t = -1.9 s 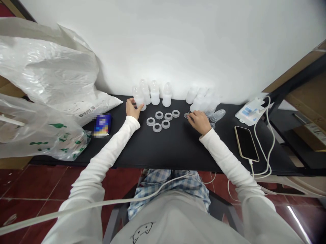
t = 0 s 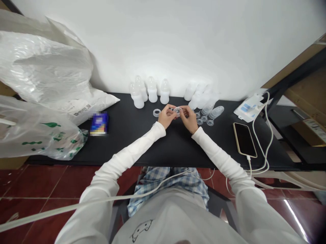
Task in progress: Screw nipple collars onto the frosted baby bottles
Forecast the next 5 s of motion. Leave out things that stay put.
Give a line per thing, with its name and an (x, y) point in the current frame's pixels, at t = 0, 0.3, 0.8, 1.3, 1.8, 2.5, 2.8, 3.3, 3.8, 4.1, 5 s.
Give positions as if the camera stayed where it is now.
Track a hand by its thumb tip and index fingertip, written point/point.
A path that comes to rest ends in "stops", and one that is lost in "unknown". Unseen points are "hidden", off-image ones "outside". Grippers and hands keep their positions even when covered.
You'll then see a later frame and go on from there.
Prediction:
frosted baby bottle: (196, 98) (196, 98) (196, 98) (196, 98) (197, 98) (175, 110) (171, 112) (171, 112) (172, 111) (173, 112) (159, 109)
translucent collar ring: (177, 112) (177, 112) (179, 110) (183, 112) (212, 103) (187, 110) (183, 111) (182, 113) (185, 113) (185, 114) (169, 107)
clear silicone nipple: (177, 111) (177, 111) (179, 108) (185, 108) (188, 110) (193, 112) (189, 111) (188, 113) (190, 114) (191, 115) (176, 107)
clear dome bottle cap: (220, 109) (220, 109) (220, 109) (220, 109) (220, 109) (220, 109) (220, 109) (220, 109) (220, 109) (220, 109) (227, 104)
left hand: (180, 111)/(176, 109) (178, 112)/(176, 110) (180, 112)/(177, 108) (183, 113)/(180, 109) (199, 102)/(193, 96) (180, 114)/(181, 105) (179, 112)/(177, 109) (177, 117)/(177, 105) (176, 113)/(181, 110) (179, 119)/(180, 108) (166, 116)/(164, 103)
right hand: (179, 109)/(179, 109) (177, 110)/(180, 111) (179, 110)/(182, 109) (187, 111)/(187, 105) (210, 98)/(211, 99) (189, 115)/(192, 110) (185, 113)/(186, 110) (182, 118)/(182, 107) (188, 104)/(184, 121) (182, 119)/(182, 109) (217, 104)/(221, 99)

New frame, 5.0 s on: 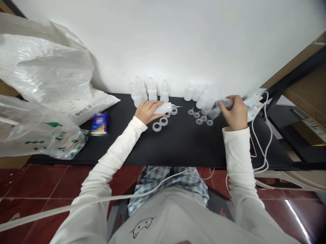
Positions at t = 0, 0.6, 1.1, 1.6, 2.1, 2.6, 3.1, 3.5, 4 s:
frosted baby bottle: (159, 108) (164, 120) (167, 109) (149, 100) stops
translucent collar ring: (169, 107) (178, 113) (176, 108) (150, 92) stops
translucent collar ring: (157, 113) (157, 113) (157, 113) (157, 113) (157, 113) (159, 109) (179, 110) (178, 110) (177, 113)
clear silicone nipple: (175, 106) (184, 110) hidden hidden hidden hidden hidden hidden hidden
clear silicone nipple: (191, 112) (191, 112) (191, 112) (191, 112) (192, 110) (183, 109) (181, 109) (179, 110) (177, 111)
clear dome bottle cap: (226, 104) (186, 109) (181, 108) (150, 87) stops
left hand: (166, 116)/(163, 103) (173, 110)/(174, 115) (172, 115)/(169, 102) (153, 103)/(145, 98) (152, 106)/(147, 99) (161, 108)/(161, 106) (178, 106)/(174, 108) (181, 109)/(176, 108) (181, 112)/(174, 113)
right hand: (216, 104)/(220, 99) (177, 108)/(179, 106) (178, 97)/(179, 108) (187, 113)/(187, 113) (194, 110)/(191, 108) (185, 107)/(183, 105) (180, 109)/(182, 109) (180, 109)/(182, 105) (177, 112)/(180, 112)

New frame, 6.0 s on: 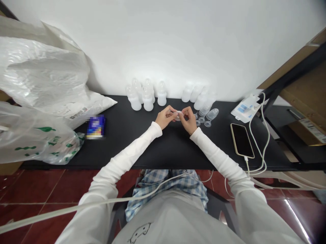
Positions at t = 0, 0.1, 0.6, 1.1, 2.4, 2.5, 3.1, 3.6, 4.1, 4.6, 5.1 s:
frosted baby bottle: (187, 94) (187, 94) (187, 94) (186, 93) (168, 115) (169, 114) (171, 115) (172, 115) (168, 112) (162, 110) (164, 117)
translucent collar ring: (178, 115) (178, 115) (188, 108) (205, 105) (182, 120) (183, 118) (182, 116) (186, 115) (182, 110) (175, 108) (179, 115)
clear silicone nipple: (178, 113) (178, 113) (193, 106) hidden hidden hidden hidden hidden (188, 109) (182, 106) (185, 112)
clear dome bottle cap: (214, 113) (214, 113) (214, 113) (214, 113) (214, 113) (214, 113) (214, 113) (214, 113) (214, 109) (203, 103) (187, 112)
left hand: (180, 114)/(175, 114) (180, 113)/(176, 112) (181, 103)/(181, 96) (190, 96)/(185, 91) (173, 117)/(172, 112) (174, 115)/(172, 110) (172, 119)/(175, 113) (176, 121)/(176, 110) (173, 118)/(171, 107) (167, 113)/(163, 107) (170, 107)/(170, 118)
right hand: (178, 113)/(182, 114) (178, 113)/(182, 114) (191, 104)/(192, 104) (204, 101)/(204, 100) (183, 110)/(187, 117) (185, 109)/(187, 116) (183, 108)/(185, 123) (185, 112)/(185, 113) (203, 101)/(207, 102) (201, 103)/(201, 97) (184, 108)/(185, 108)

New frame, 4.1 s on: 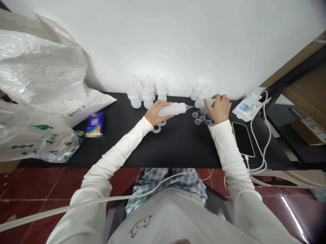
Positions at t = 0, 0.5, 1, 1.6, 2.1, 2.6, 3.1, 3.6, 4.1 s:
frosted baby bottle: (169, 110) (162, 107) (164, 115) (165, 111) (158, 103) (161, 98) stops
translucent collar ring: (182, 108) (176, 105) (180, 113) (179, 110) (158, 96) (161, 91) stops
translucent collar ring: hidden hidden hidden hidden (172, 110) (176, 112) (177, 112) (180, 110) (173, 106)
clear silicone nipple: (189, 107) (182, 104) (186, 110) hidden hidden hidden hidden hidden hidden
clear silicone nipple: hidden hidden hidden hidden hidden (196, 114) (195, 115) (193, 114) (190, 112)
clear dome bottle cap: (215, 107) (204, 101) (188, 110) (184, 110) (157, 93) (161, 86) stops
left hand: (173, 116)/(172, 104) (167, 111)/(163, 104) (170, 105)/(171, 116) (171, 117)/(168, 104) (164, 109)/(156, 103) (165, 101)/(159, 97) (169, 106)/(167, 107) (182, 112)/(181, 108) (170, 102)/(173, 103)
right hand: (204, 99)/(208, 100) (203, 101)/(203, 94) (185, 105)/(186, 106) (179, 103)/(182, 109) (175, 111)/(172, 110) (178, 116)/(176, 112) (195, 113)/(195, 113) (192, 116)/(192, 112) (191, 114)/(186, 102)

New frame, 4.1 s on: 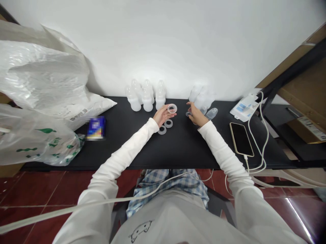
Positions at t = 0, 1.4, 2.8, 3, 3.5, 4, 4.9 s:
clear silicone nipple: (188, 114) (174, 106) (174, 110) (174, 110) (176, 110) (174, 109) (177, 106)
left hand: (169, 105)/(172, 106) (172, 106)/(171, 107) (176, 109)/(172, 111) (175, 110)/(171, 111) (176, 114)/(173, 109) (175, 112)/(171, 109) (178, 110)/(171, 106)
right hand: (190, 115)/(185, 104) (176, 110)/(176, 109) (172, 109)/(178, 109) (172, 110)/(179, 110) (176, 110)/(180, 110) (174, 110)/(177, 107) (176, 108)/(176, 103)

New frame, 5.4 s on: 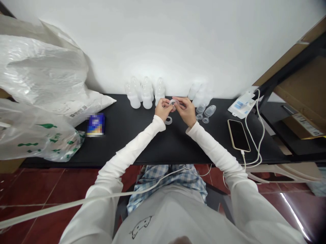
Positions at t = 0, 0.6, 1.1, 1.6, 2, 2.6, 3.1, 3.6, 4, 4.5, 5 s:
frosted baby bottle: (199, 97) (199, 97) (199, 97) (199, 97) (199, 97) (199, 97) (197, 95) (171, 110) (166, 114) (168, 108) (168, 112)
translucent collar ring: (173, 103) (174, 104) (174, 105) (176, 105) (179, 107) (207, 102) (210, 101) (182, 110) (179, 110) (178, 108) (178, 112)
clear silicone nipple: (173, 102) (174, 104) (174, 103) (176, 104) (179, 103) hidden hidden (187, 109) (184, 108) (183, 107) hidden
left hand: (174, 105)/(168, 103) (176, 102)/(171, 102) (178, 103)/(173, 103) (177, 107)/(174, 104) (178, 108)/(176, 105) (195, 99)/(192, 95) (198, 102)/(194, 94) (178, 115)/(176, 108) (176, 108)/(175, 112) (174, 115)/(174, 103) (177, 119)/(176, 107)
right hand: (173, 102)/(172, 99) (175, 102)/(173, 100) (175, 103)/(173, 104) (177, 105)/(179, 103) (179, 106)/(181, 104) (213, 95)/(204, 99) (218, 96)/(210, 99) (185, 112)/(185, 107) (182, 109)/(182, 107) (179, 112)/(178, 105) (178, 107)/(179, 111)

